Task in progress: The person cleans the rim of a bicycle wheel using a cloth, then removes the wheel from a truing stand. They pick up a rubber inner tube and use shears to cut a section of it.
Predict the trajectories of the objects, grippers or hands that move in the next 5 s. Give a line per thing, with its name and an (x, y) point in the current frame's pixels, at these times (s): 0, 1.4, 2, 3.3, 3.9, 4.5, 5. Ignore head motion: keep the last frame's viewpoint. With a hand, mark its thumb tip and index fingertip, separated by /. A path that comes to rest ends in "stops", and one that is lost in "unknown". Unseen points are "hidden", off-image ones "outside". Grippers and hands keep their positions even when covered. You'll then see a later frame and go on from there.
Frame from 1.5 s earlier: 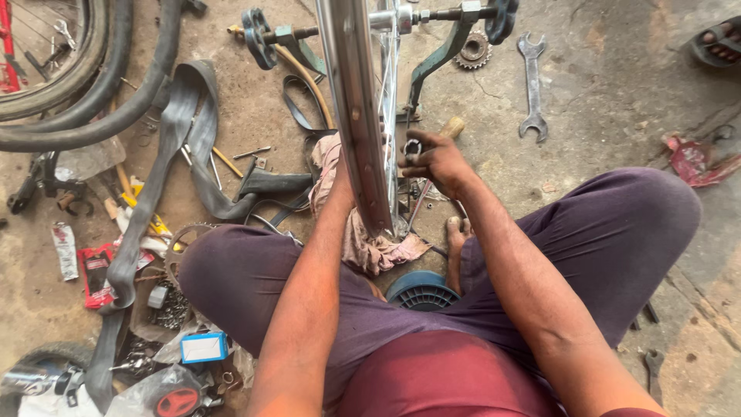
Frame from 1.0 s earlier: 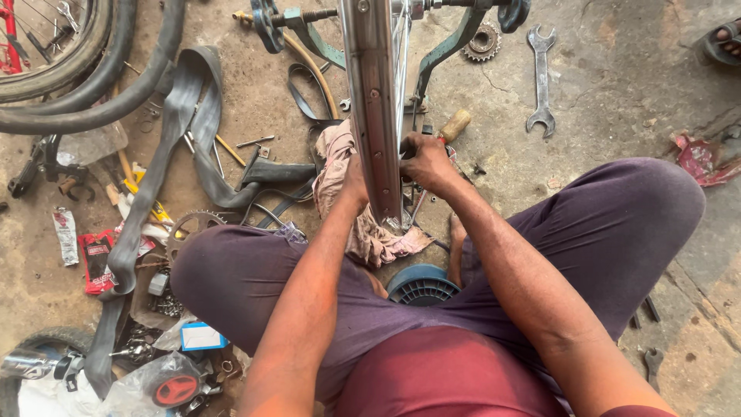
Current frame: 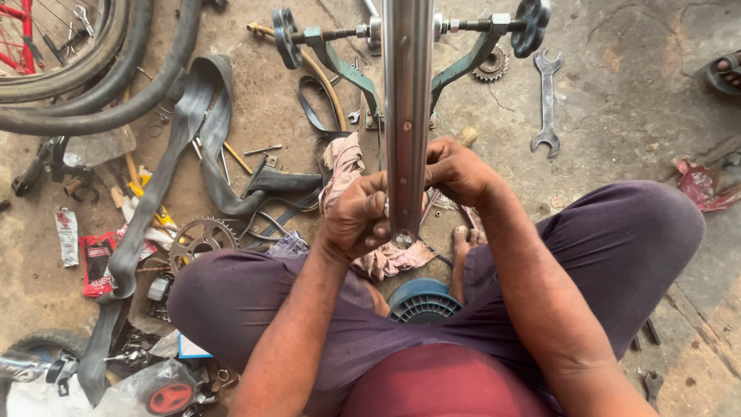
chrome spoked bicycle wheel: (408, 116) (407, 115) (388, 109) hidden hidden hidden hidden
round metal spoke key: hidden (441, 137) (424, 156) (425, 177) (419, 191) (413, 195) (410, 197)
left hand: (379, 197)/(410, 191) (338, 143)/(384, 140) (376, 125)/(379, 138) unknown
right hand: (414, 174)/(406, 173) (445, 148)/(447, 124) (424, 154)/(424, 144) (432, 183)/(418, 176) (427, 201)/(416, 188) (411, 207)/(411, 186) (405, 208)/(409, 187)

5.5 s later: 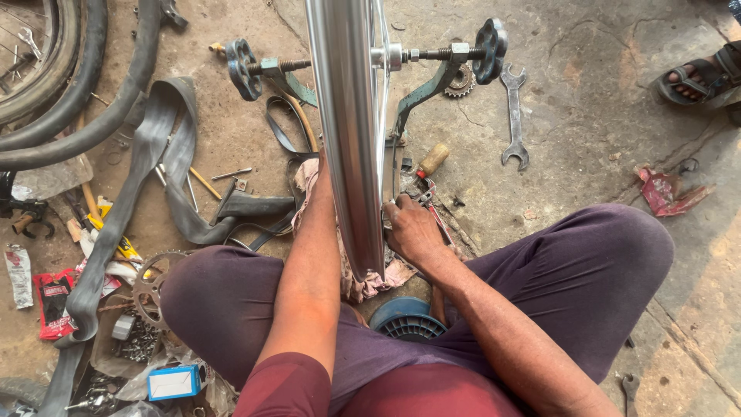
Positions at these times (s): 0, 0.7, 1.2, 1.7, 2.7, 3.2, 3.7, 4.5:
chrome spoked bicycle wheel: hidden hidden hidden hidden (347, 130) (353, 134) (351, 147) (365, 150)
round metal spoke key: hidden hidden hidden hidden hidden (409, 179) (388, 207) (393, 206)
right hand: (390, 228)/(387, 207) (392, 226)/(386, 207) (390, 223)/(386, 207) (396, 222)/(387, 208) (391, 278)/(392, 251) (416, 186)/(402, 178) (386, 207)/(383, 195) (381, 207)/(385, 199)

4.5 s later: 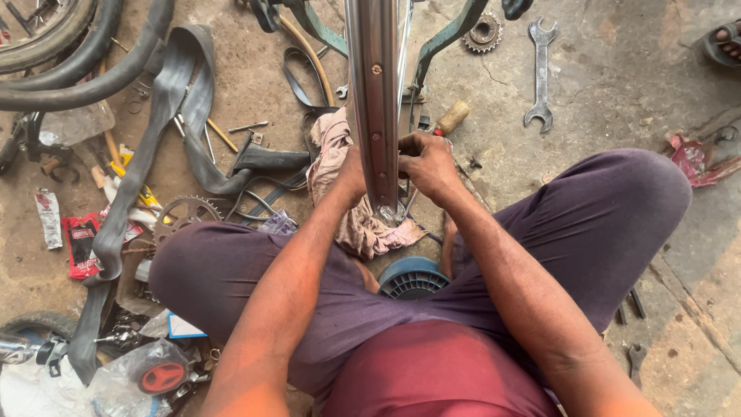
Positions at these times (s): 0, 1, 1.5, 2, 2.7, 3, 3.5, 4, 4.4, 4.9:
round metal spoke key: (404, 162) (406, 163) (411, 163) (415, 163) (422, 143) (404, 152) (408, 160) (403, 169) (413, 157) (406, 158)
left hand: (400, 172)/(396, 158) (398, 161)/(396, 154) (398, 181)/(409, 183) (411, 175)/(393, 161) (389, 141)/(385, 140) (403, 153)/(389, 140) (392, 161)/(389, 158) (390, 164)/(390, 153) (394, 161)/(385, 160) (393, 166)/(388, 160)
right hand: (391, 162)/(396, 155) (405, 168)/(395, 168) (390, 152)/(385, 147) (406, 160)/(401, 158) (425, 149)/(419, 124) (402, 154)/(402, 139) (393, 162)/(397, 159) (400, 157)/(394, 153) (413, 160)/(402, 148) (395, 166)/(388, 158)

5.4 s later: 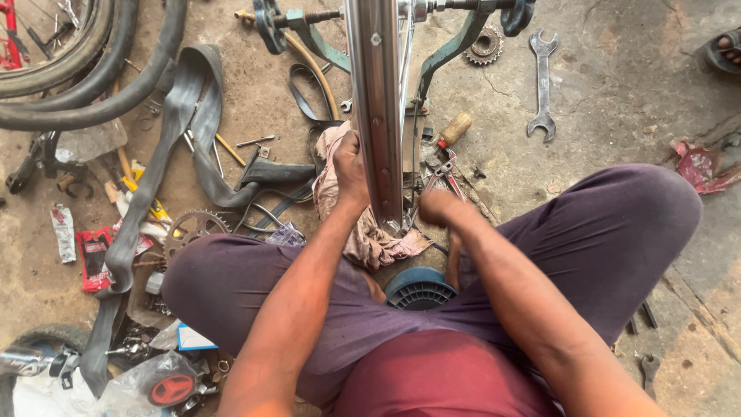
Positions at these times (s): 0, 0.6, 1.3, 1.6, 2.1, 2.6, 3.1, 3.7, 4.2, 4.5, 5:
chrome spoked bicycle wheel: (379, 109) (392, 109) (372, 93) (386, 98) (376, 106) (381, 109) (380, 108) (373, 109) (375, 111) (376, 113) (384, 84)
round metal spoke key: hidden hidden hidden (428, 158) (407, 170) (411, 169) (410, 176) (411, 170) (408, 172) (410, 172) hidden
left hand: (378, 138)/(379, 149) (398, 171)/(398, 172) (390, 153)/(386, 141) (390, 153)/(388, 153) (392, 163)/(389, 162) (396, 170)/(393, 169) (408, 177)/(405, 176) (391, 169)/(394, 164) (396, 168)/(398, 172) (410, 171)/(399, 173) (421, 184)/(422, 172)
right hand: (428, 208)/(429, 211) (399, 225)/(403, 225) (415, 225)/(419, 223) (426, 160)/(420, 150) (411, 166)/(402, 159) (411, 165)/(404, 157) (416, 170)/(405, 161) (411, 166)/(404, 159) (407, 171)/(403, 162) (418, 168)/(404, 159) (406, 156)/(402, 149)

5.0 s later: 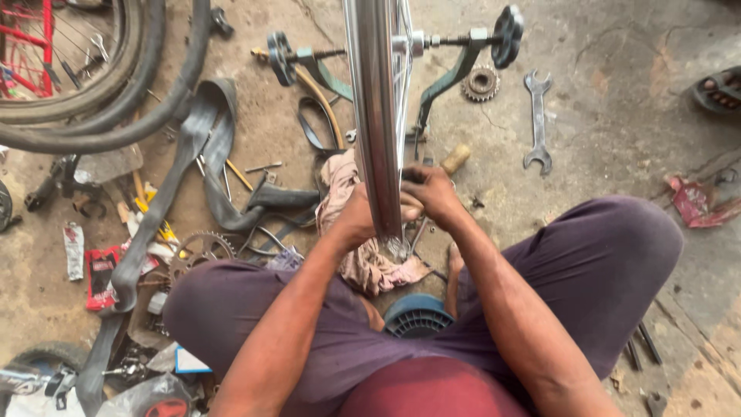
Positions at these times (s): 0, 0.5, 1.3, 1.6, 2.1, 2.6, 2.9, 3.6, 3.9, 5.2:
chrome spoked bicycle wheel: (379, 116) (384, 116) (389, 117) (393, 117) (401, 113) stops
left hand: (411, 208)/(413, 197) (411, 212)/(395, 207) (348, 39)/(340, 1) (354, 114)/(358, 68) (380, 199)/(377, 192) (384, 209)/(387, 202) (382, 198)/(385, 195) (382, 196)/(386, 197) (385, 195)/(387, 193) (388, 195)/(390, 193)
right hand: (400, 182)/(396, 175) (411, 231)/(406, 212) (397, 175)/(397, 177) (432, 157)/(426, 145) (432, 152)/(434, 140) (424, 149)/(422, 152) stops

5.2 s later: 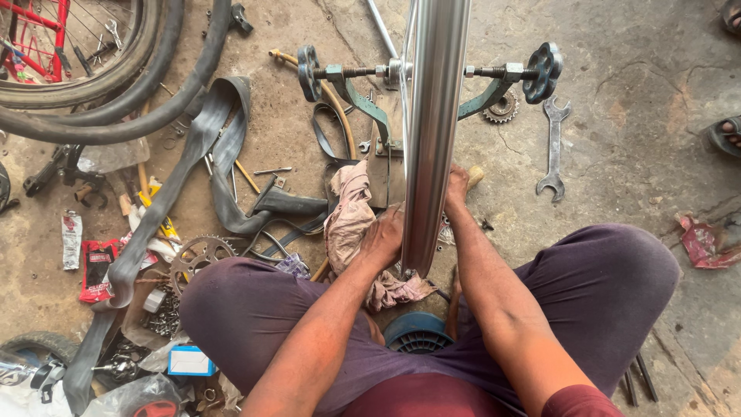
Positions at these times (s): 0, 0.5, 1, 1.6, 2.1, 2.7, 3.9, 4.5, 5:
chrome spoked bicycle wheel: (432, 134) (432, 134) (432, 134) (432, 134) (432, 134) (432, 134) (414, 139) (400, 143) (393, 146)
round metal spoke key: hidden hidden hidden hidden hidden hidden (447, 161) (444, 181) (424, 177)
left hand: (401, 212)/(403, 208) (403, 214)/(404, 208) (398, 211)/(398, 205) (399, 209)/(398, 203) (400, 208)/(398, 204) (399, 208)/(398, 205) (401, 235)/(402, 223) (394, 181)/(402, 181) (390, 191)/(399, 198)
right hand: (441, 163)/(436, 172) (442, 167)/(437, 172) (441, 168)/(437, 175) (440, 166)/(436, 171) (439, 166)/(436, 172) (440, 166)/(438, 170) (441, 163)/(442, 155) (443, 181)/(443, 164) (420, 185)/(421, 172)

